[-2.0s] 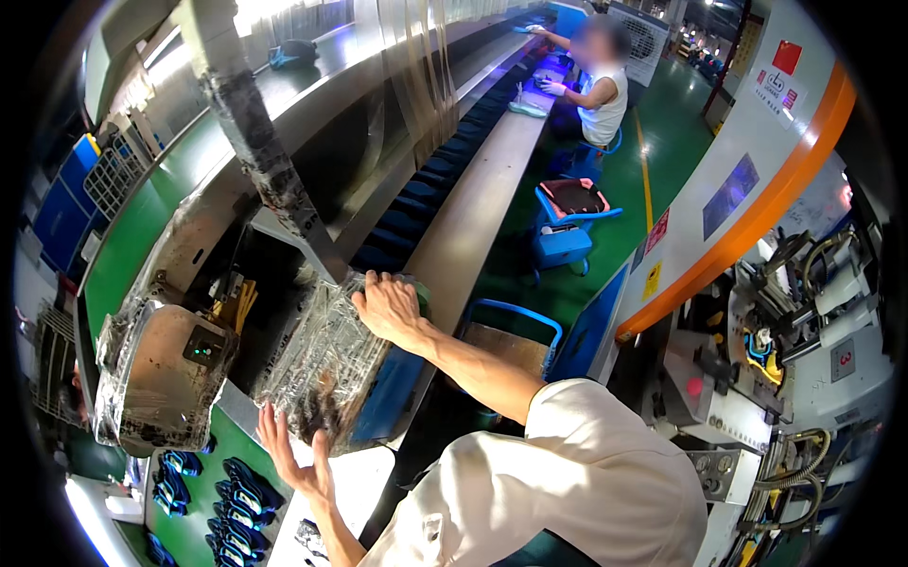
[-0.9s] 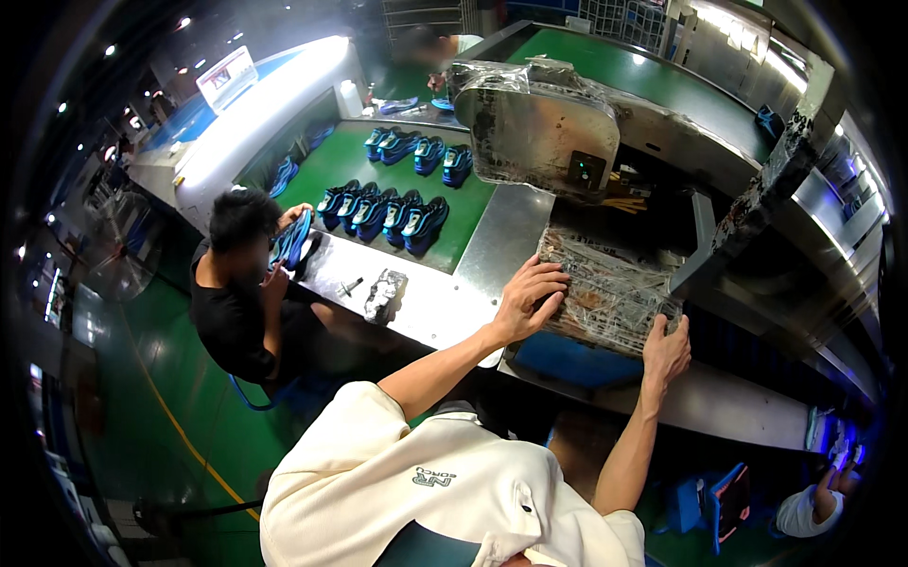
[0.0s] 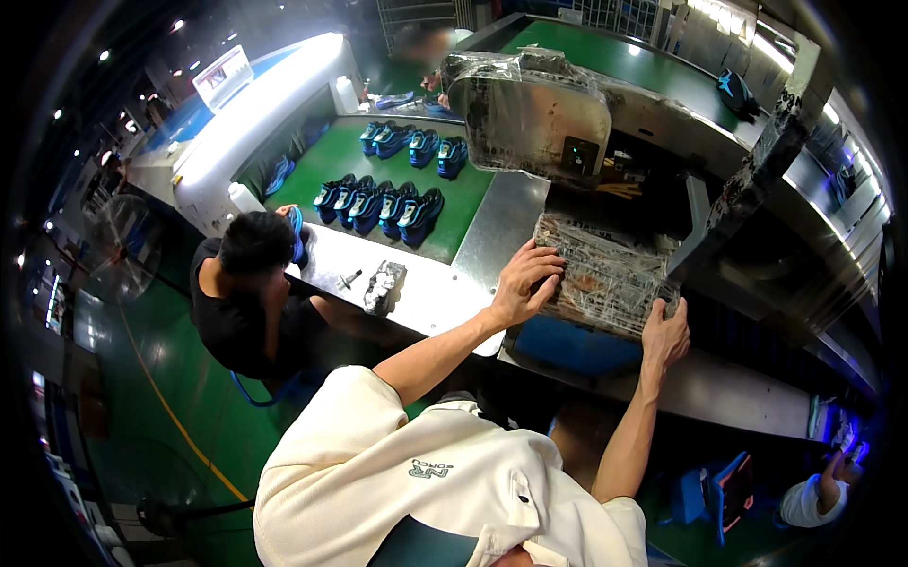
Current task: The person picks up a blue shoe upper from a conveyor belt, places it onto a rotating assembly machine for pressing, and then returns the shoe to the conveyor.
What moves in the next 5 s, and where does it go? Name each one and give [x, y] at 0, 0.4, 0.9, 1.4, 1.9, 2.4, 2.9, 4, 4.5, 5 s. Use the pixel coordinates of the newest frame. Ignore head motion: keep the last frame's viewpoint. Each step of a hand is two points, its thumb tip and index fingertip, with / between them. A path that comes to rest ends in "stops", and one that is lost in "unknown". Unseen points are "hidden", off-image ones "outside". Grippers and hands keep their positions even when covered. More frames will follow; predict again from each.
blue and black sneaker: [736, 94] [736, 94] [736, 94] [736, 94] [736, 94] [736, 94] [652, 56] [650, 273] [625, 260] [594, 360]
left hand: [554, 277]/[559, 273] [555, 278]/[560, 273] [555, 276]/[560, 272] [556, 278]/[561, 272] [568, 264]/[579, 239] [613, 49]/[592, 24] [573, 19]/[552, 7] [616, 249]/[626, 229] [583, 292]/[603, 261] [594, 313]/[615, 349]
right hand: [661, 300]/[682, 299] [663, 300]/[684, 299] [662, 298]/[684, 297] [664, 302]/[685, 301] [655, 311]/[679, 305] [671, 318]/[683, 313] [664, 327]/[672, 320] [602, 304]/[660, 288] [633, 274]/[663, 256] [537, 371]/[605, 404]

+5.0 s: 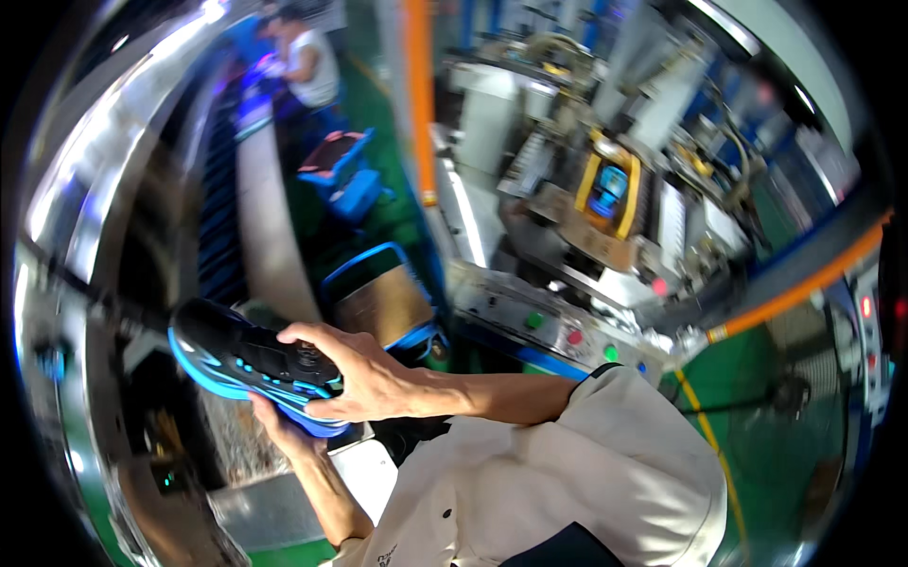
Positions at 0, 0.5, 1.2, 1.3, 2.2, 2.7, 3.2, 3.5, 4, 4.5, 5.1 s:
blue and black sneaker: [609, 191] [609, 191] [612, 197] [599, 207] [433, 401] [352, 513] [280, 557] [246, 555] [255, 552] stops
blue and black sneaker: [258, 369] [649, 251] [684, 219] [651, 200] [614, 191] stops
blue and black sneaker: [67, 220] [67, 220] [67, 220] [67, 220] [67, 220] [67, 220] [67, 220] [64, 451] [89, 478] [270, 457] [600, 294]
left hand: [251, 392]/[266, 354] [598, 218]/[593, 220] [595, 194]/[591, 197] [571, 207]/[569, 211] [426, 434]/[426, 432] [361, 531]/[365, 529] [288, 563]/[298, 565] [253, 542]/[260, 553] [330, 510]/[335, 506] [216, 442]/[266, 406] [609, 323]/[589, 284]
right hand: [313, 403]/[286, 331] [662, 278]/[683, 254] [694, 207]/[708, 208] [659, 183]/[675, 188] [504, 299]/[499, 294] [317, 238]/[316, 234] unknown

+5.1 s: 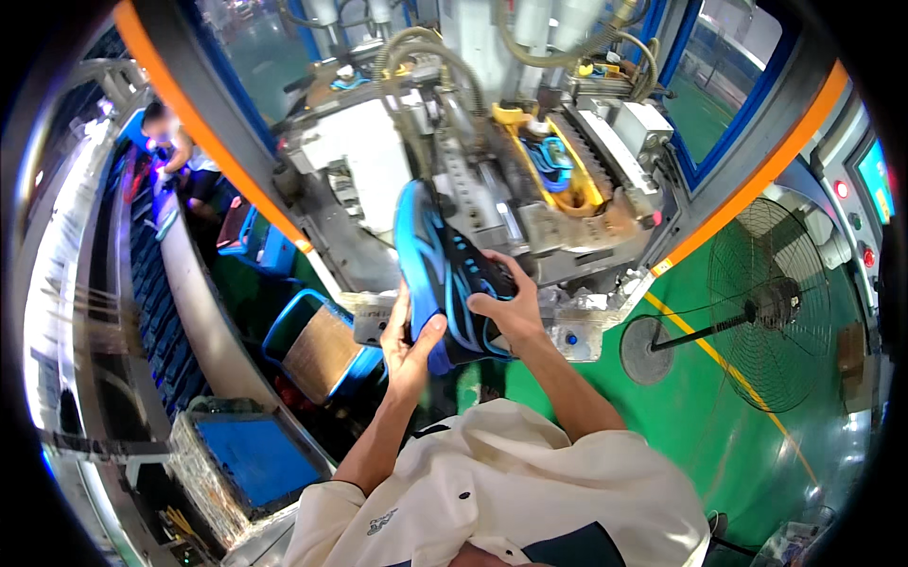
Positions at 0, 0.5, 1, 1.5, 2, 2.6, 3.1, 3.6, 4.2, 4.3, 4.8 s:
blue and black sneaker: [548, 160] [495, 147] [437, 173] [279, 332] [340, 374] [327, 370] [330, 417] [357, 520] outside outside outside
blue and black sneaker: [447, 276] [636, 260] [549, 137] [488, 162] [486, 146] stops
left hand: [441, 320]/[410, 279] [508, 160]/[488, 158] [418, 204]/[421, 206] [265, 403]/[268, 399] [320, 429]/[322, 425] [311, 416]/[313, 414] [329, 463]/[329, 455] [379, 531]/[380, 530] outside outside [295, 545]/[285, 541]
right hand: [471, 303]/[479, 255] [646, 273]/[671, 262] [548, 118]/[571, 113] [478, 149]/[503, 134] [397, 319]/[389, 305] outside outside [441, 19]/[441, 16] [404, 225]/[404, 229] [393, 256]/[393, 258] [363, 328]/[373, 325]

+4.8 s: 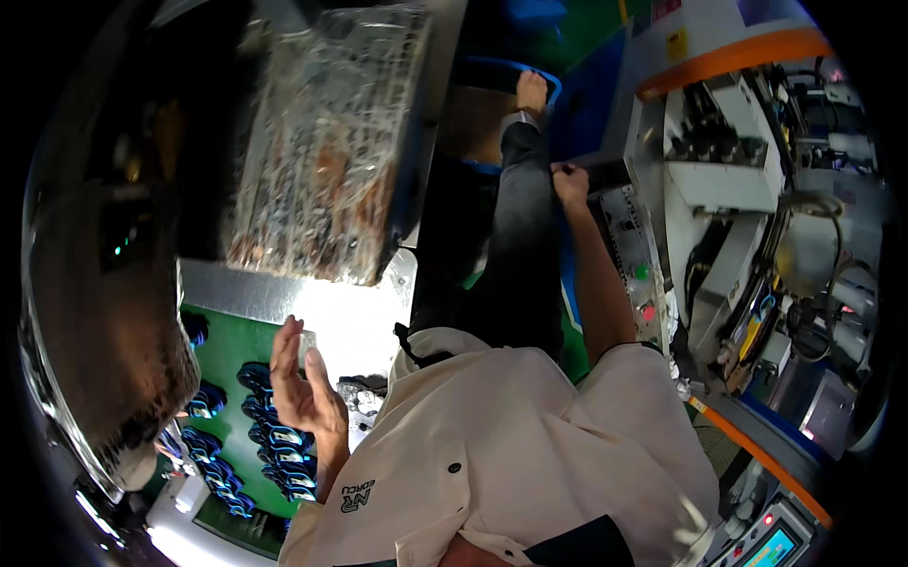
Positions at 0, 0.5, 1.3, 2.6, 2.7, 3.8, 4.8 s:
left hand: [307, 351]/[290, 332] [485, 253]/[484, 235] [492, 186]/[491, 198] [494, 191]/[492, 200] [495, 190]/[493, 199] [490, 193]/[488, 202] [488, 193]/[488, 202]
right hand: [551, 165]/[552, 170] [531, 191]/[521, 194] [535, 207]/[527, 207] [538, 213]/[534, 210] [538, 209]/[535, 206] [542, 211]/[536, 208] [531, 203]/[524, 202]

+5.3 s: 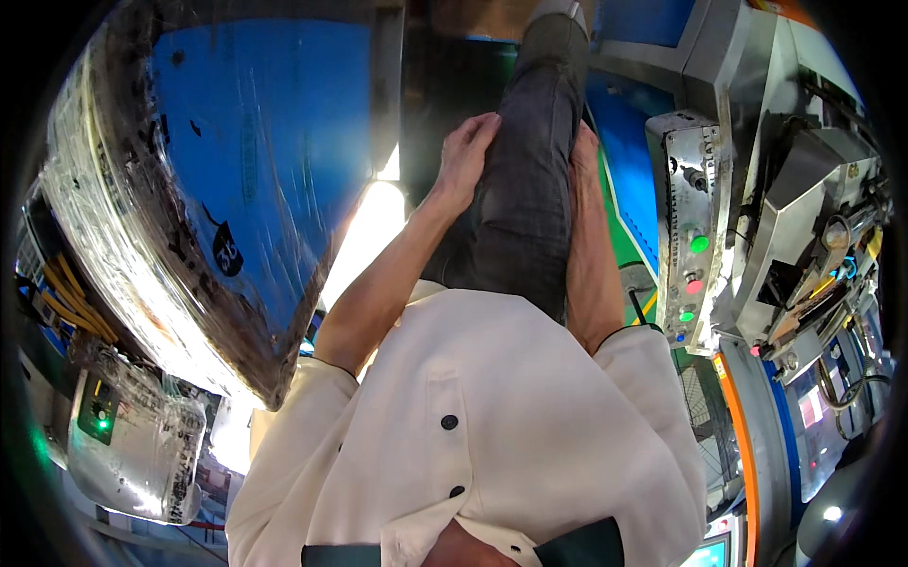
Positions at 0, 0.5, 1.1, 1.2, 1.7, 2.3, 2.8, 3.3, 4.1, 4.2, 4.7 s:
left hand: [494, 120]/[498, 120] [496, 118]/[499, 119] [495, 119]/[499, 120] [494, 120]/[499, 120] [490, 118]/[496, 117] [488, 119]/[496, 119] [479, 322]/[439, 244] [257, 335]/[174, 294] [357, 368]/[271, 356] [476, 387]/[426, 355] outside
right hand: [566, 112]/[555, 107] [572, 108]/[566, 106] [568, 119]/[558, 113] [563, 118]/[553, 113] [574, 127]/[564, 119] [569, 114]/[560, 107] [580, 159]/[568, 154] [612, 246]/[603, 221] [636, 243]/[628, 237] [671, 291]/[670, 268] unknown

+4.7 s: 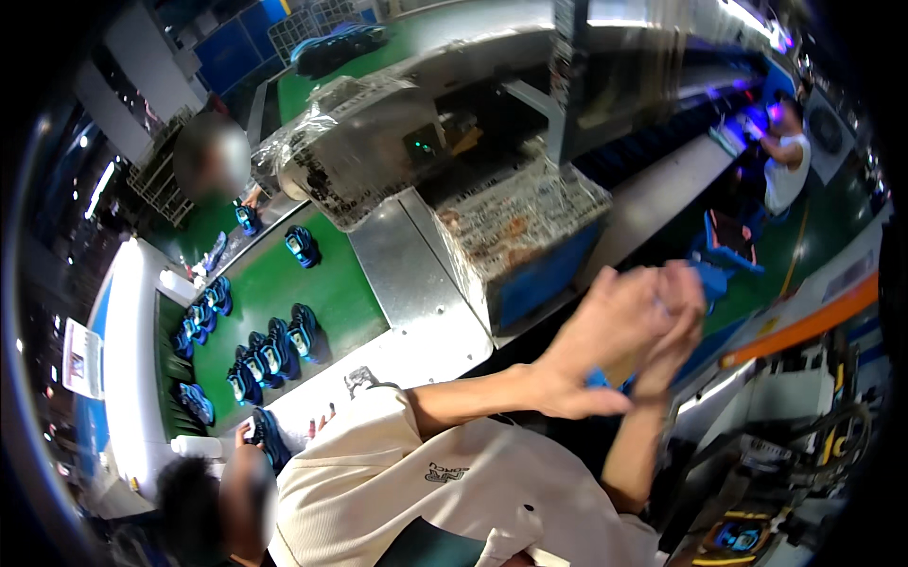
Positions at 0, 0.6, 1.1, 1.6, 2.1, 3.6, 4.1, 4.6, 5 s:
blue and black sneaker: [738, 536] [738, 536] [738, 536] [738, 536] [738, 536] [724, 524] [700, 414] [684, 420] [697, 417]
blue and black sneaker: [338, 50] [338, 50] [356, 48] [416, 2] [693, 370] outside [736, 539] stops
left hand: [627, 410]/[667, 332] [558, 240]/[553, 201] [581, 257]/[581, 259] [528, 222]/[534, 216] [656, 351]/[680, 363] [723, 499]/[721, 492] [680, 400]/[677, 389] [664, 409]/[656, 400] [679, 406]/[673, 395]
right hand: [695, 315]/[704, 284] [386, 45]/[363, 16] [338, 55]/[312, 49] outside [771, 350]/[768, 334] outside [744, 527]/[746, 548] unknown

